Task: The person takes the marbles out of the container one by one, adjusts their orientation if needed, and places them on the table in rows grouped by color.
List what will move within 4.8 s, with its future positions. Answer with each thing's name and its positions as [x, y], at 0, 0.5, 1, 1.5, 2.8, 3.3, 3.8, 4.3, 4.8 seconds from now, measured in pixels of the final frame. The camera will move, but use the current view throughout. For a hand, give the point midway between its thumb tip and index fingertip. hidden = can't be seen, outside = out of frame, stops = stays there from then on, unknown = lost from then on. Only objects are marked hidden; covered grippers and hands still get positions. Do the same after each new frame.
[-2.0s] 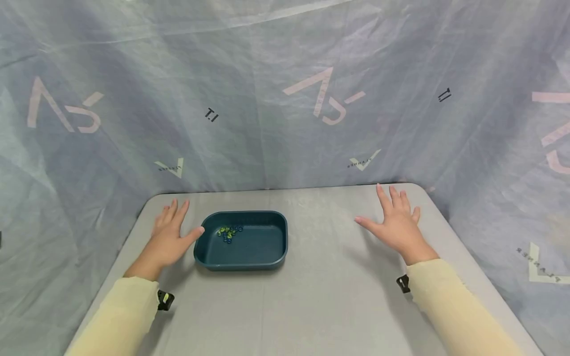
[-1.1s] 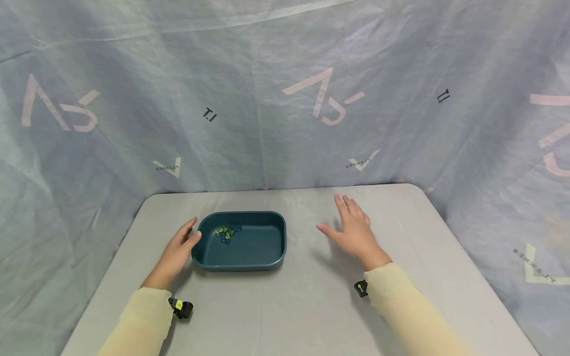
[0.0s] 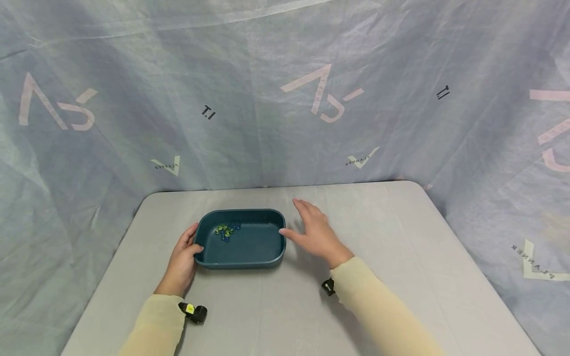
blue glass marble: [238, 226] [238, 226] [238, 226] [238, 226] [238, 226] [238, 227] [237, 228] [236, 225] [246, 215]
right hand: [288, 215] [273, 217] [257, 219] [242, 224] [237, 227] [236, 230] [237, 236] [236, 226] [245, 218]

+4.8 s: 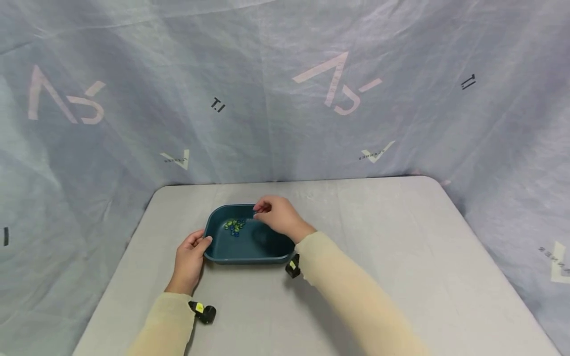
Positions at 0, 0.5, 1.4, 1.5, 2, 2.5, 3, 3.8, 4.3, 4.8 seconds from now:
blue glass marble: [256, 212] [282, 208] [308, 216] [309, 218] [304, 224] [301, 226] stops
right hand: [254, 215] [281, 210] [308, 218] [309, 220] [306, 226] [303, 229] [304, 230] [304, 232] [304, 231] [305, 223]

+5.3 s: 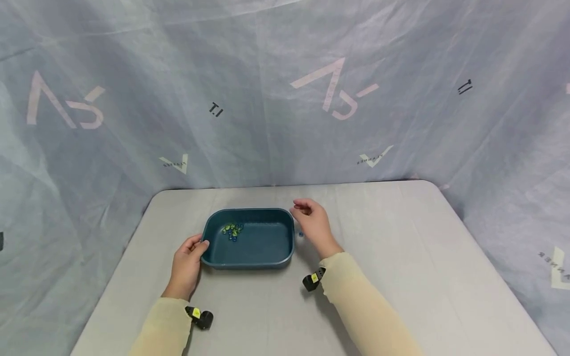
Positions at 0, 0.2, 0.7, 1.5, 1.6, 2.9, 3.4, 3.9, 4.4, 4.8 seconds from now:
right hand: [292, 207] [284, 204] [254, 198] [234, 218] [232, 222] [233, 239] [232, 241] [233, 243] [227, 238] [226, 234]

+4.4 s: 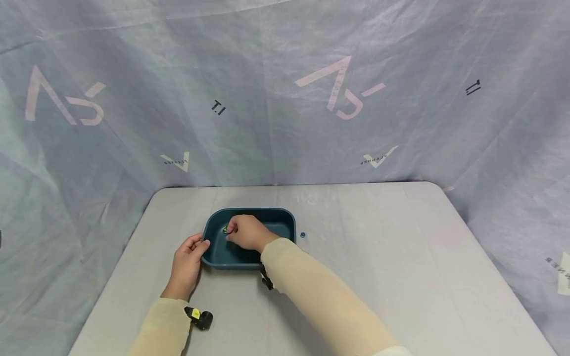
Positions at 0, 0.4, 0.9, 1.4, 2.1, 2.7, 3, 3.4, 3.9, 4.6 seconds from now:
blue glass marble: [227, 233] [226, 231] [249, 221] [288, 212] [318, 216] [316, 228] [314, 230] stops
right hand: [228, 238] [227, 234] [248, 224] [288, 213] [319, 217] [317, 231] [317, 232] [315, 234] stops

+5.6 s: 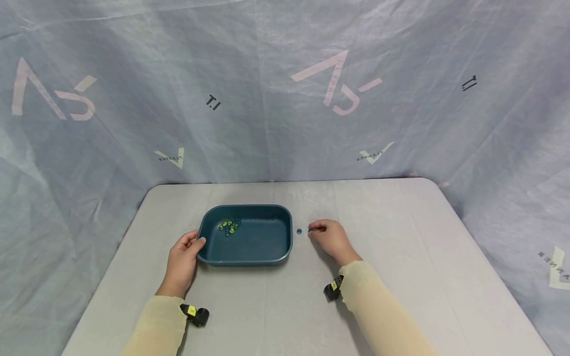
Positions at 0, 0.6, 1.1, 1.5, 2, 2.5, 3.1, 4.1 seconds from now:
right hand: [311, 232] [312, 228] [293, 214] [259, 210] [237, 220] [230, 222] [225, 232] [227, 238]

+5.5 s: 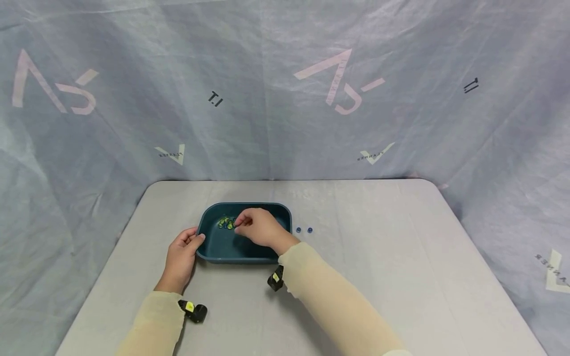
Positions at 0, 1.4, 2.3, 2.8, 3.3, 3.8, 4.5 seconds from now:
blue glass marble: [235, 226] [310, 221] [322, 230] stops
right hand: [236, 229] [311, 223] [324, 230] stops

